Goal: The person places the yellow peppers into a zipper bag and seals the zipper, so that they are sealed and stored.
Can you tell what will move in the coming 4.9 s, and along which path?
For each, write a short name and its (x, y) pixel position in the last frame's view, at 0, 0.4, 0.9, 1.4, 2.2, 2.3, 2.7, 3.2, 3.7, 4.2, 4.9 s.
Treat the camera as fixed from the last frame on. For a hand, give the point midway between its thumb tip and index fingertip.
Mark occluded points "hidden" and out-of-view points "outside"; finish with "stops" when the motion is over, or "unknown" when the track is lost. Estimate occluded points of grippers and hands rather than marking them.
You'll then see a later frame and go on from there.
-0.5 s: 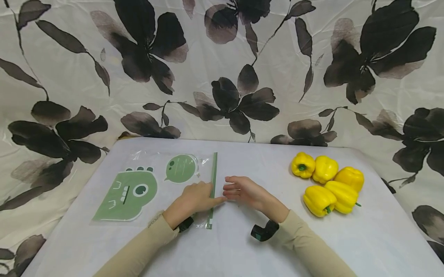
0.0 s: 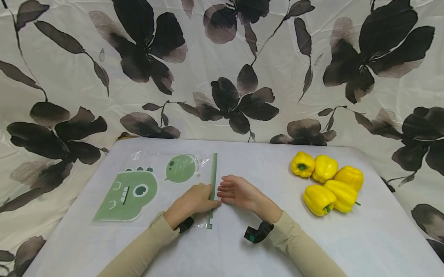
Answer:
clear zipper bag with green dinosaur print: (161, 189) (161, 188) (162, 188) (165, 188) (167, 184) (167, 183) (172, 179) stops
yellow bell pepper: (302, 165) (302, 165) (302, 165) (302, 165) (302, 165) (302, 165) (302, 165) (302, 165) (302, 165) (300, 163) (290, 160)
left hand: (209, 201) (205, 197) (203, 192) (210, 188) (209, 194) (209, 193) (207, 185) (208, 186) (210, 185) stops
right hand: (216, 181) (216, 181) (213, 185) (210, 188) (213, 185) (213, 185) (216, 184) (235, 165) (290, 146) (286, 153) (281, 156)

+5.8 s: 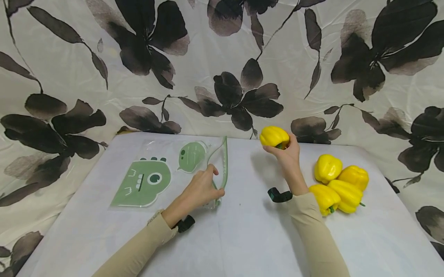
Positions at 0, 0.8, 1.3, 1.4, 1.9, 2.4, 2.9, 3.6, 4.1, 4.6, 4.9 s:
yellow bell pepper: (274, 138) (223, 160) (221, 159) (220, 160) (216, 158) (214, 158) (213, 157) stops
yellow bell pepper: (325, 199) (325, 199) (325, 199) (325, 199) (325, 199) (325, 199) (325, 199) (325, 199) (321, 200) (315, 200) (308, 193)
right hand: (267, 139) (216, 160) (219, 161) (219, 161) (216, 159) (216, 158) (221, 156) (317, 175) (312, 198) (302, 199) (296, 191)

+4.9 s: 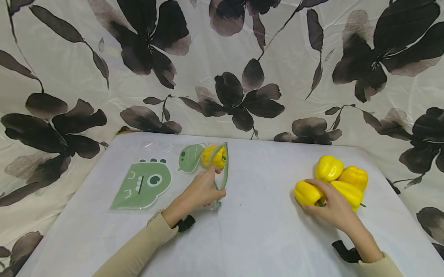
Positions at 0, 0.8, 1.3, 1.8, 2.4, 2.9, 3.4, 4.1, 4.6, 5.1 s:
yellow bell pepper: (309, 194) (257, 144) (225, 160) (218, 171) (209, 172) (203, 170) (203, 171) (197, 172) stops
right hand: (297, 192) (252, 145) (223, 160) (214, 172) (211, 171) (211, 172) (210, 173) (270, 154) (344, 170) (342, 194)

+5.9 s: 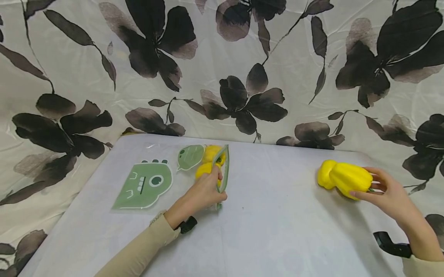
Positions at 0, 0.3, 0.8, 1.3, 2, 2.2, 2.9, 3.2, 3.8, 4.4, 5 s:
long yellow bell pepper: (350, 180) (341, 157) (282, 140) (236, 172) (228, 176) (226, 176) (219, 177) (213, 176) (208, 175) stops
right hand: (347, 178) (337, 155) (279, 139) (234, 169) (226, 174) (224, 174) (218, 178) (216, 176) (214, 176) (215, 177) (230, 171)

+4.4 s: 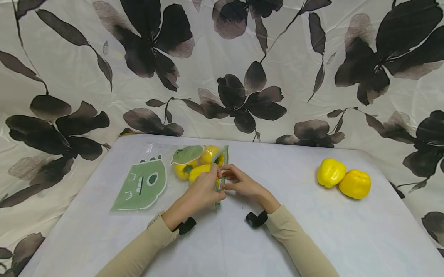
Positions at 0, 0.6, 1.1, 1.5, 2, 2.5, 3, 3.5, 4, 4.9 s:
yellow bell pepper: (331, 172) (331, 172) (331, 172) (329, 175) (322, 180) (314, 189) (302, 173) (265, 156) (232, 163) (226, 159)
right hand: (214, 177) (229, 170) (295, 145) (321, 154) (309, 164) (299, 176) (293, 164) (259, 151) (229, 156) (220, 152)

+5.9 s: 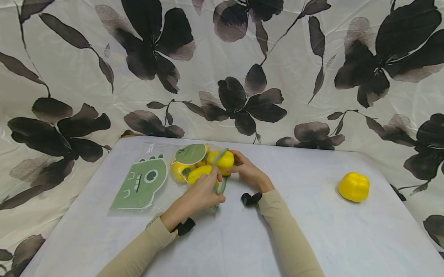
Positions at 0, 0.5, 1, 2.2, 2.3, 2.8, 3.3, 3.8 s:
yellow bell pepper: (221, 161) (216, 161) (216, 161) (208, 160) stops
right hand: (220, 160) (217, 159) (219, 160) (216, 162) (215, 162) (217, 160) (242, 155) (292, 147)

